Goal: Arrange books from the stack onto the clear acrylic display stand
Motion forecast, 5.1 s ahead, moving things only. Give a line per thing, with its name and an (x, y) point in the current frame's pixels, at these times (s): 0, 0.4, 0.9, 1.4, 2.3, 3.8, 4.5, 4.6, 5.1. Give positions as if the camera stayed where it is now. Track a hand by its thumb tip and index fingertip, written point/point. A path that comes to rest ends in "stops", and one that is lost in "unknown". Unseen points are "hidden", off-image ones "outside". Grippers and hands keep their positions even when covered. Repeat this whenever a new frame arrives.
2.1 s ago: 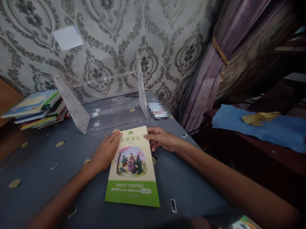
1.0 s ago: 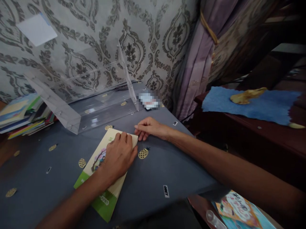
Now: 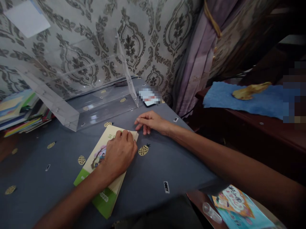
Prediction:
cream and green illustrated book: (108, 166) (108, 166) (108, 166) (109, 165) (111, 147) (111, 149) stops
left hand: (133, 140)/(131, 141) (134, 141)/(131, 141) (136, 146)/(131, 139) (105, 207)/(117, 172) (128, 174)/(129, 161) (126, 175)/(129, 162) (125, 135)/(128, 125) (125, 133)/(128, 121) (125, 132)/(128, 120)
right hand: (134, 120)/(135, 125) (135, 117)/(134, 122) (132, 126)/(132, 132) (131, 127)/(132, 132) (125, 134)/(121, 132) (128, 175)/(111, 140) (129, 180)/(110, 134) (130, 179)/(110, 135) (130, 176)/(111, 136)

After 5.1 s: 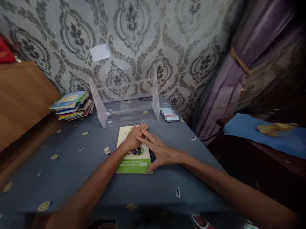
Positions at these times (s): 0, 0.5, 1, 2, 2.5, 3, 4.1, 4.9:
cream and green illustrated book: (134, 148) (134, 148) (134, 148) (134, 148) (134, 148) (138, 147) (139, 136) (139, 136)
left hand: (145, 138)/(149, 129) (125, 132)/(128, 127) (125, 132)/(128, 127) (128, 140)/(128, 133) (118, 132)/(117, 128) (124, 132)/(126, 132) (136, 131)/(133, 125) (143, 140)/(140, 132)
right hand: (147, 173)/(136, 137) (143, 163)/(137, 136) (135, 147)/(136, 129) unknown

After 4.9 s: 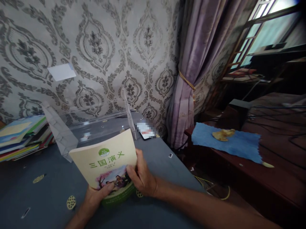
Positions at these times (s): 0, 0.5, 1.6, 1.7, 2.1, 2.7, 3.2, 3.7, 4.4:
cream and green illustrated book: (110, 173) (110, 171) (116, 164) (116, 163) (117, 165) (114, 148) (114, 138) (111, 130) (111, 129)
left hand: (115, 179)/(113, 164) (114, 178)/(112, 164) (98, 157)/(102, 148) (101, 159)/(105, 148) (99, 169)/(108, 155) (100, 154)/(105, 144) (102, 142)/(103, 134) (98, 136)/(100, 127) (96, 135)/(98, 125)
right hand: (126, 166)/(128, 150) (126, 165)/(127, 150) (129, 150)/(124, 149) (129, 149)/(124, 148) (127, 147)/(123, 149) (126, 137)/(125, 141) (126, 131)/(128, 137) (124, 125)/(128, 131) (125, 124)/(127, 129)

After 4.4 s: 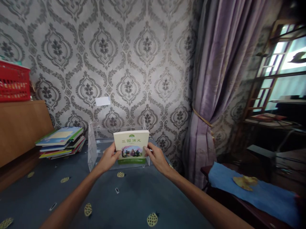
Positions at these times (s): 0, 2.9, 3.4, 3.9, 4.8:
cream and green illustrated book: (131, 149) (132, 111) stops
left hand: (121, 151)/(123, 143) (124, 110)/(124, 107) (124, 109)/(125, 108) (124, 110)/(121, 109) (96, 187)/(97, 184)
right hand: (144, 147)/(145, 152) (142, 108)/(141, 112) (142, 107)/(141, 113) unknown

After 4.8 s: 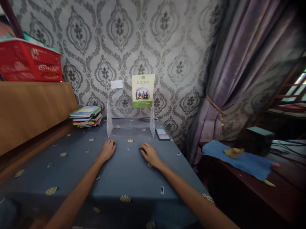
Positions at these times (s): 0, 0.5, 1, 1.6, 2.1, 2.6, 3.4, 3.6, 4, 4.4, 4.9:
light blue book with yellow text panel: (85, 111) (85, 111) (85, 111) (85, 111) (85, 111) (85, 111) (86, 110) (86, 109) (85, 116) (82, 129) (92, 139)
left hand: (114, 145)/(115, 144) (113, 145)/(114, 145) (113, 145)/(114, 145) (113, 146)/(114, 145) (112, 146)/(114, 145) (113, 146)/(115, 145) (85, 112)/(86, 114) (82, 110)/(83, 111) (78, 119)/(79, 118) (81, 135)/(79, 132) (105, 151)/(108, 152)

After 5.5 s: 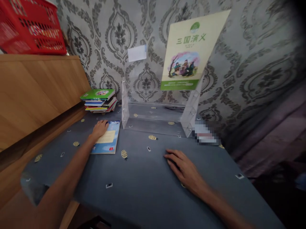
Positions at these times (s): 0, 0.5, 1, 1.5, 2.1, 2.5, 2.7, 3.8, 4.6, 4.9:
light blue book with yellow text panel: (106, 137) (113, 153) (153, 182) stops
left hand: (108, 124)/(108, 123) (112, 138)/(113, 134) (143, 164)/(145, 153) (153, 157)/(153, 145) (151, 155)/(149, 144) (148, 152)/(149, 143) (148, 150)/(149, 143) (149, 146)/(152, 144) (147, 146)/(149, 146) (147, 147)/(148, 147)
right hand: (168, 160)/(162, 157) (167, 162)/(160, 159) (170, 159)/(162, 155) (159, 159)/(155, 148) (160, 162)/(157, 147) (160, 161)/(158, 148) (162, 162)/(159, 149) (167, 162)/(157, 153) outside/(154, 198) outside/(152, 208)

